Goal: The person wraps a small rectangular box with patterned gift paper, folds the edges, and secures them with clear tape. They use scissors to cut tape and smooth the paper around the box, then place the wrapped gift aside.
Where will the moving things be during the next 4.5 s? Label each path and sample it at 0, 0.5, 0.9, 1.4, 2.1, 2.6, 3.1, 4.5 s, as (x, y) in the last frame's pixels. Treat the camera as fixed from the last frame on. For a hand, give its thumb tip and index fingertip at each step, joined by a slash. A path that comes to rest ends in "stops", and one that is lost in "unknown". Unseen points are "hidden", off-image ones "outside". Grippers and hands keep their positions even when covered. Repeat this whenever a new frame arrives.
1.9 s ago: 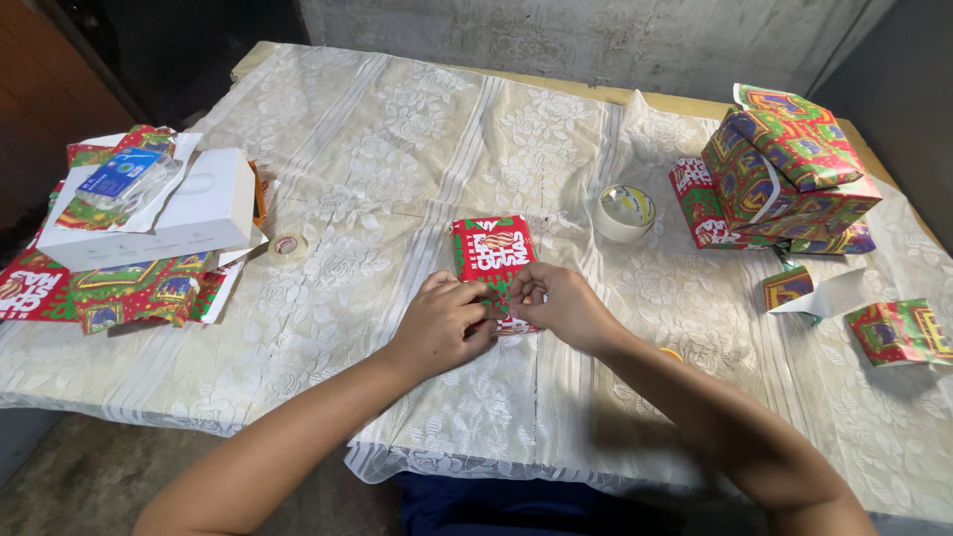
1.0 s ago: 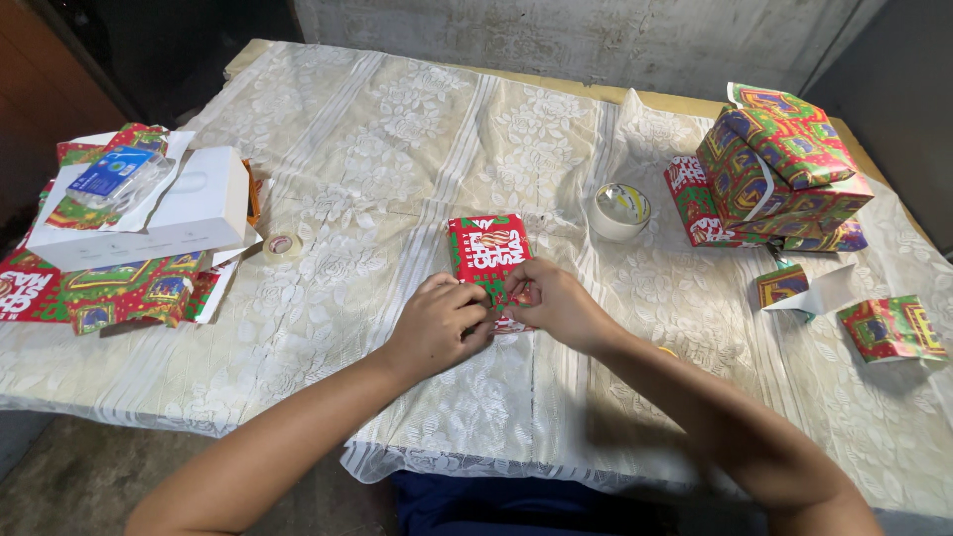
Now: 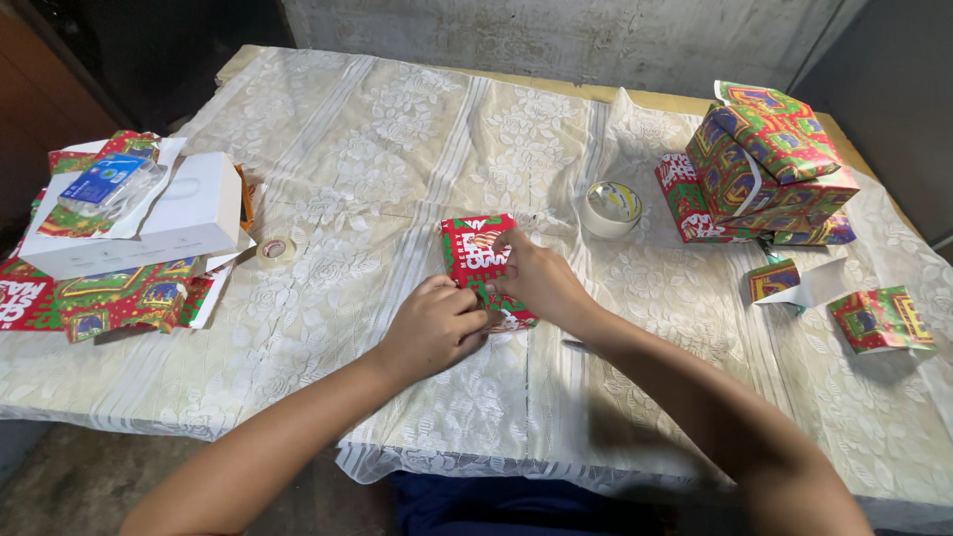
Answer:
red and green Christmas-wrapped box: (485, 271) (488, 270) (488, 270) (493, 274) (497, 249) (742, 88) (803, 124) (806, 121)
left hand: (485, 337)/(480, 326) (500, 333)/(498, 324) (501, 339)/(492, 331) (478, 332)/(490, 289) (469, 290)/(444, 230) (450, 275)/(432, 219) (441, 267)/(441, 225) (327, 205)/(329, 222)
right hand: (491, 288)/(503, 251) (489, 285)/(503, 244) (490, 279)/(502, 253) (538, 243)/(537, 239) (528, 260)/(528, 214) (813, 85)/(786, 73) (875, 123)/(860, 123) (582, 219)/(590, 188)

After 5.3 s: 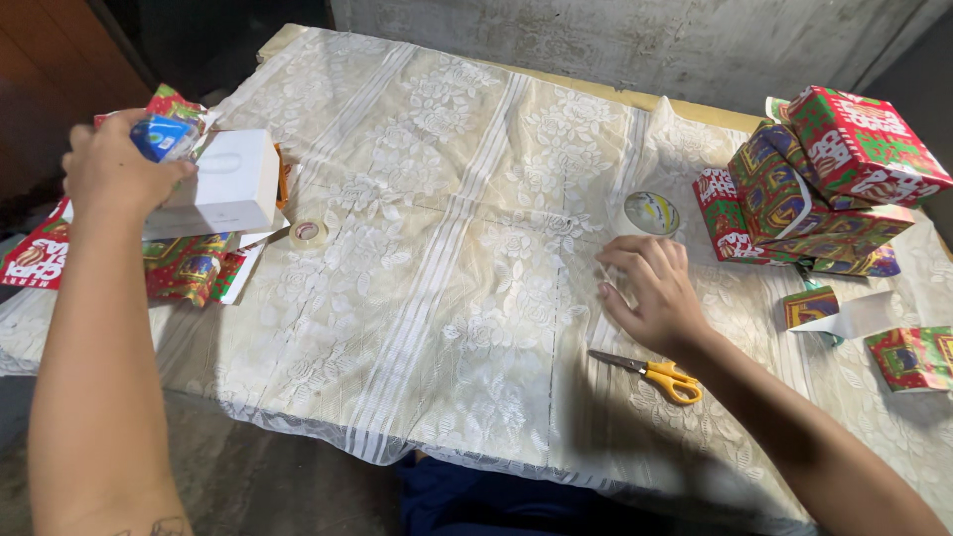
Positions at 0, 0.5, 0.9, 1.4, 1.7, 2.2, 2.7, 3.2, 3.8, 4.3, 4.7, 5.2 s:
small clear pack with blue label: (161, 138) (453, 149) (566, 250) (557, 271) (556, 272) (613, 226) (571, 264) (561, 279) stops
small sheet of patterned gift paper: (177, 131) (485, 163) (573, 268) (572, 269) (571, 271) (570, 279) (552, 276) (554, 282) (559, 286) (561, 297) stops
left hand: (193, 174)/(138, 117) (462, 181)/(438, 124) (571, 277)/(551, 221) (555, 310)/(562, 230) (548, 315)/(557, 228) (534, 285)/(553, 211) (504, 239)/(517, 215) (506, 243)/(517, 245) (546, 273)/(553, 228) (549, 286)/(555, 276) (554, 309)/(559, 278) (539, 303)/(560, 271)
right hand: (604, 290)/(604, 258) (588, 291)/(596, 257) (588, 281)/(590, 249) (574, 293)/(569, 263) (569, 296)/(572, 269) (613, 256)/(633, 229) (587, 284)/(589, 255) (581, 297)/(576, 275) (587, 297)/(578, 277) stops

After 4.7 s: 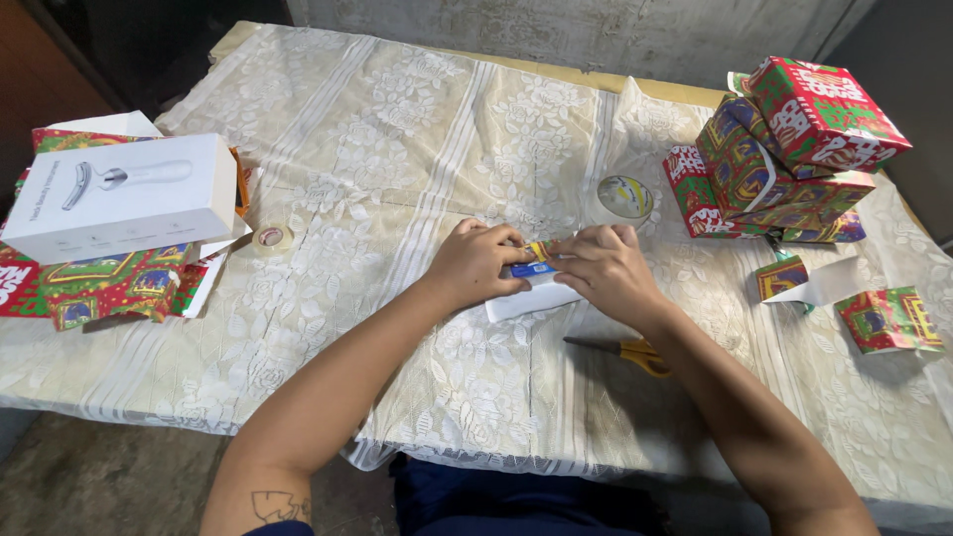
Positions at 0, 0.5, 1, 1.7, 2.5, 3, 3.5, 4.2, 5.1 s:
right hand: (558, 281)/(554, 265) (557, 284)/(550, 264) (564, 278)/(557, 260) (567, 274)/(569, 240) (587, 252)/(574, 236) (593, 248)/(597, 244) (566, 273)/(572, 250) (549, 272)/(549, 250) (547, 269)/(548, 245)

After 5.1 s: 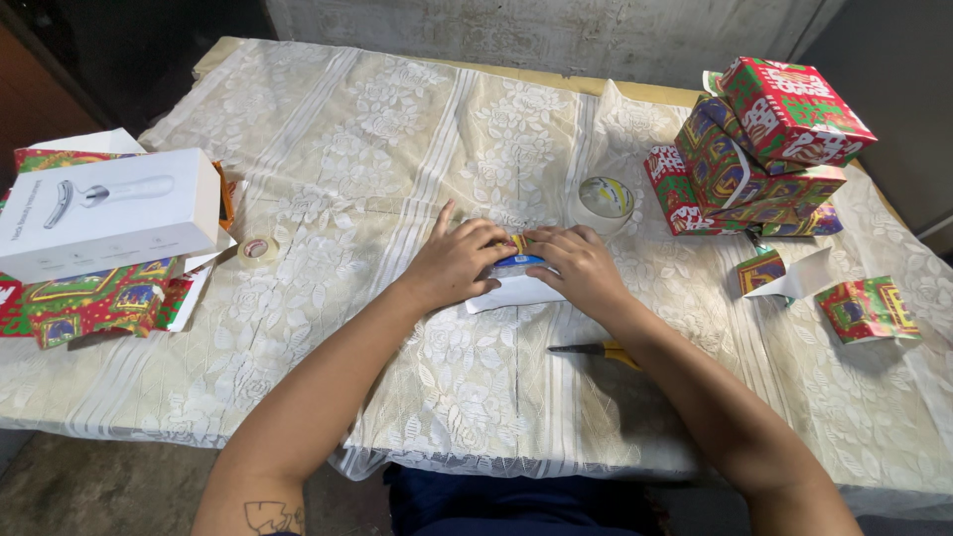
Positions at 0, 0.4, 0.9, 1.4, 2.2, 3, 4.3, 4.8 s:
left hand: (495, 291)/(513, 251) (496, 289)/(515, 255) (500, 281)/(513, 256) (497, 283)/(509, 263) (495, 304)/(508, 267) (496, 305)/(506, 267) (495, 304)/(503, 265) (498, 303)/(496, 261)
right hand: (528, 272)/(527, 249) (532, 280)/(532, 248) (538, 303)/(533, 294) (537, 310)/(534, 306) (590, 192)/(594, 184) (590, 184)/(601, 184) (531, 246)/(531, 255) (530, 258)/(531, 262)

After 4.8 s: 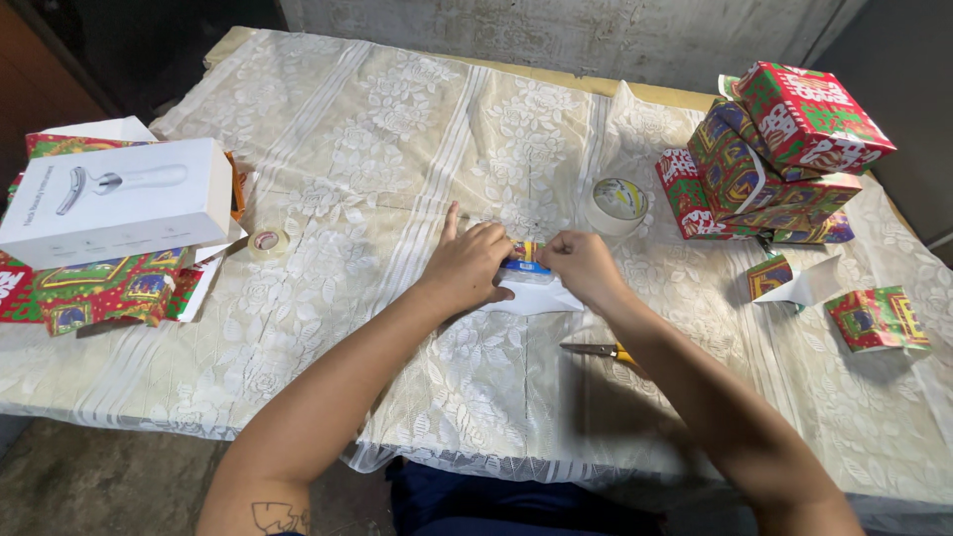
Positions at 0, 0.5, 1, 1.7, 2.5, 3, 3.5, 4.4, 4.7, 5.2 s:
left hand: (509, 301)/(509, 258) (509, 300)/(507, 259) (510, 301)/(506, 256) (511, 299)/(516, 242) (509, 302)/(511, 266) (509, 301)/(511, 260) (515, 292)/(516, 257) (515, 284)/(522, 258) (505, 279)/(520, 252) (510, 288)/(520, 260)
right hand: (542, 256)/(544, 260) (538, 257)/(547, 259) (536, 258)/(549, 261) (536, 257)/(547, 262) (534, 252)/(550, 260) (531, 257)/(560, 255) (574, 266)/(583, 253) (546, 317)/(548, 280) (544, 306)/(543, 299) (538, 287)/(542, 283)

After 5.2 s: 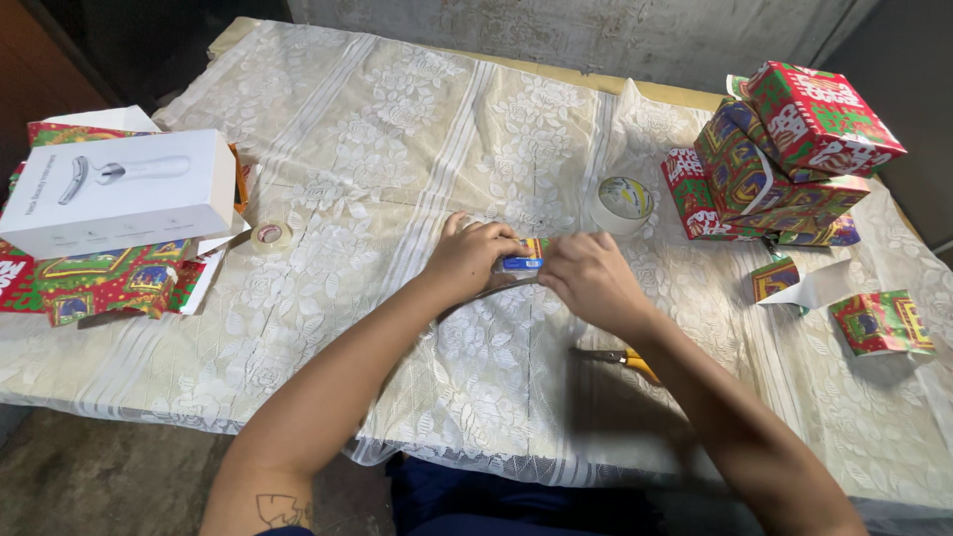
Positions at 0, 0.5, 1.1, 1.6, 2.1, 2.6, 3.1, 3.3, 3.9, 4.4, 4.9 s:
small sheet of patterned gift paper: (523, 264) (521, 261) (521, 260) (522, 257) (524, 259) (525, 258) (524, 257) (522, 258) (536, 257) stops
left hand: (514, 284)/(525, 256) (516, 279)/(507, 262) (509, 259)/(499, 257) (506, 252)/(502, 247) (508, 255)/(508, 240) (507, 254)/(501, 248) (502, 244)/(499, 245) (498, 246)/(506, 241) (522, 280)/(524, 264) (523, 286)/(514, 273) (520, 278)/(516, 267)
right hand: (542, 283)/(547, 279) (539, 265)/(542, 256) (540, 258)/(543, 250) (537, 252)/(543, 249) (538, 252)/(541, 252) (541, 251)/(544, 250) (539, 255)/(542, 248) (538, 256)/(543, 247) (535, 255)/(539, 242) (605, 153)/(599, 146) (610, 177)/(611, 173)

